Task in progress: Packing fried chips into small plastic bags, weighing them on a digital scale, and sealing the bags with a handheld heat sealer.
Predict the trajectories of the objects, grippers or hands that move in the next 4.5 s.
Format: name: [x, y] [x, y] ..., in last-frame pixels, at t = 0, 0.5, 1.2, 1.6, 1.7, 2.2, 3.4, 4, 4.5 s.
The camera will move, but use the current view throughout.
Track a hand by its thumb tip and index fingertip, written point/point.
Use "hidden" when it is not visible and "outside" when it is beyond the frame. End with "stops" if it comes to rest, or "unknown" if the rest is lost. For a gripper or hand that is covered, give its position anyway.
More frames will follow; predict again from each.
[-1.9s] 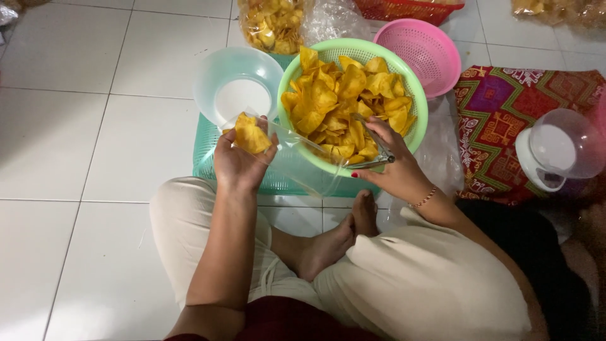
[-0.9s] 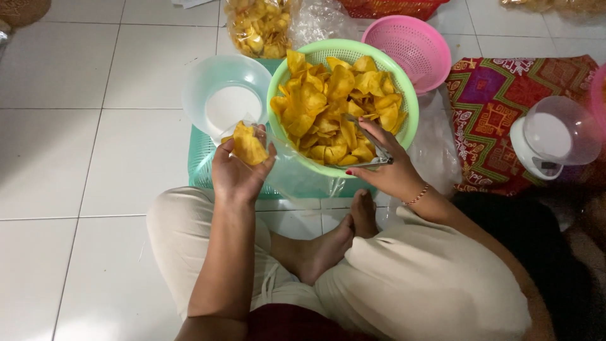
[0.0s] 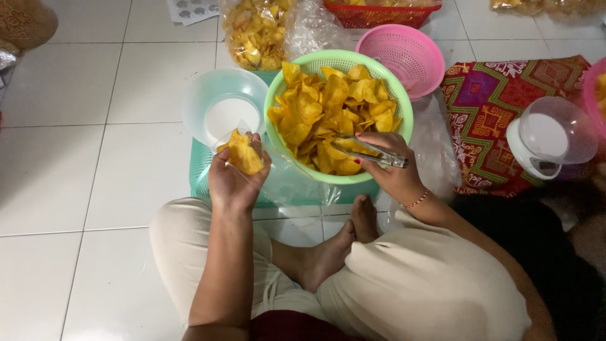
small clear plastic bag with chips: [273, 169] [270, 169] [268, 171] [267, 169] [267, 170] [262, 171] [257, 170] [258, 171] [268, 177]
metal tongs: [369, 152] [362, 160] [355, 161] [366, 158] [370, 155] [368, 156] [378, 151] [384, 148] [383, 146]
left hand: [226, 148]/[244, 134] [224, 149]/[242, 136] [219, 151]/[236, 137] [219, 149]/[235, 135] [219, 148]/[235, 135] [216, 148]/[233, 134] [211, 148]/[227, 135] [211, 148]/[228, 134] [226, 151]/[241, 139]
right hand: [357, 157]/[360, 137] [350, 170]/[354, 135] [347, 169]/[352, 138] [351, 165]/[356, 140] [352, 165]/[357, 138] [348, 170]/[366, 132] [360, 157]/[374, 131] [364, 154]/[382, 125] [370, 150]/[376, 133]

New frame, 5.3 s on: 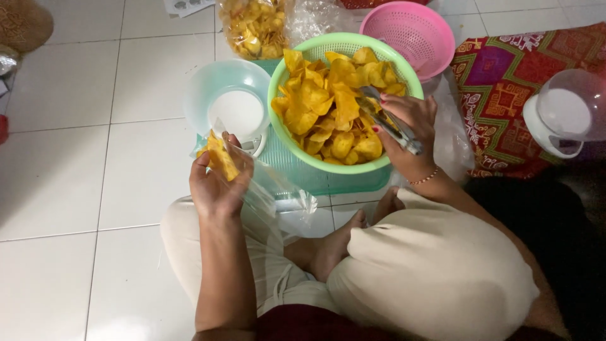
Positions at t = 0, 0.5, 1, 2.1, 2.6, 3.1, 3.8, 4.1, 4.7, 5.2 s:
metal tongs: [388, 119] [384, 116] [389, 113] [399, 128] [386, 127] [384, 121] [380, 114] [377, 109] [400, 114] [407, 121]
left hand: [205, 151]/[220, 135] [198, 151]/[214, 136] [197, 152]/[211, 133] [193, 149]/[209, 134] [192, 149]/[208, 133] [192, 149]/[208, 133] [198, 149]/[214, 135] [203, 156]/[217, 134] [195, 149]/[212, 134] [197, 149]/[215, 135]
right hand: [370, 123]/[380, 105] [363, 128]/[384, 93] [371, 117]/[391, 93] [377, 127]/[387, 111] [366, 133]/[380, 110] [362, 132]/[382, 100] [361, 119]/[376, 95] [360, 117]/[370, 92] [385, 119]/[397, 99] [390, 124]/[395, 111]

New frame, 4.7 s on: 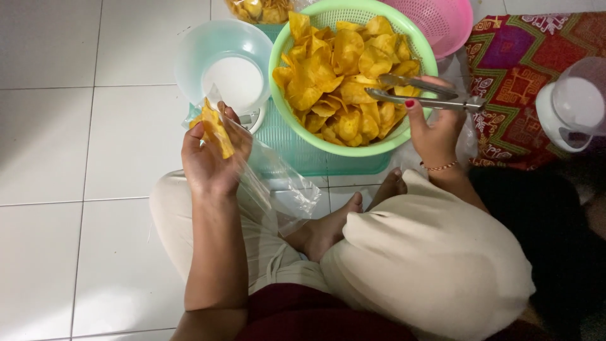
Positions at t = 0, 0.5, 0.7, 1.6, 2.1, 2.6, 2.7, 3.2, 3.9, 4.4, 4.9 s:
small clear plastic bag with chips: [250, 164] [253, 164] [251, 164] [252, 165] [252, 165] [254, 165] [253, 166] [253, 166] [252, 167] [257, 140] [240, 118]
metal tongs: [424, 95] [429, 104] [430, 104] [399, 120] [413, 112] [409, 113] [421, 114] [403, 122] [418, 130] [482, 108] [475, 77]
long yellow fried chip: hidden hidden hidden hidden hidden hidden hidden [349, 102] [349, 102] [354, 101] [311, 121]
left hand: [200, 121]/[219, 106] [203, 120]/[222, 108] [203, 121]/[221, 108] [203, 122]/[222, 109] [204, 122]/[222, 109] [205, 121]/[224, 109] [205, 120]/[224, 109] [206, 123]/[223, 110] [204, 122]/[222, 109] [209, 126]/[223, 103] [188, 129]/[200, 101]
right hand: [407, 99]/[421, 79] [411, 106]/[417, 92] [412, 105]/[420, 90] [380, 130]/[386, 104] [393, 115]/[402, 97] [391, 115]/[396, 99] [402, 114]/[410, 96] [384, 122]/[393, 104] [399, 133]/[404, 115] [462, 113]/[464, 102] [484, 85]/[466, 67]

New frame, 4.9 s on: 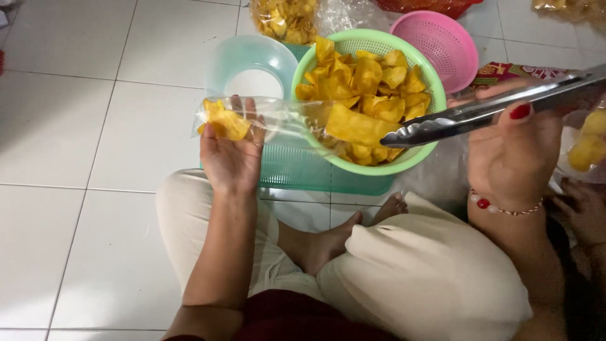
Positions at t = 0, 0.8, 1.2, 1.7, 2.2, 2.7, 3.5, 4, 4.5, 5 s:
small clear plastic bag with chips: [260, 121] [286, 145] [302, 139] [300, 147] [290, 138] [275, 149] [284, 149] [270, 141] [289, 146] [281, 147]
metal tongs: [497, 107] [402, 195] [387, 189] [387, 193] [372, 179] [408, 187] [385, 181] [444, 173] [419, 164] [415, 179]
long yellow fried chip: [360, 127] [309, 154] [310, 139] [293, 145] [276, 140] [264, 148] [274, 149] [253, 142] [274, 142] [267, 141]
left hand: [210, 125]/[224, 101] [239, 130]/[250, 106] [272, 137]/[284, 109] [254, 120]/[277, 97] [241, 117]/[262, 96] [209, 119]/[241, 101] [230, 124]/[256, 106] [208, 124]/[232, 103] [243, 122]/[256, 102] [213, 121]/[253, 99]
right hand: [506, 114]/[489, 97] [373, 190]/[372, 177] [365, 183]/[361, 177] [367, 204]/[358, 186] [362, 195]/[358, 182] [379, 208]/[389, 174] [369, 204]/[370, 169] [409, 195]/[434, 155] [386, 173]/[402, 152] [381, 195]/[394, 166]

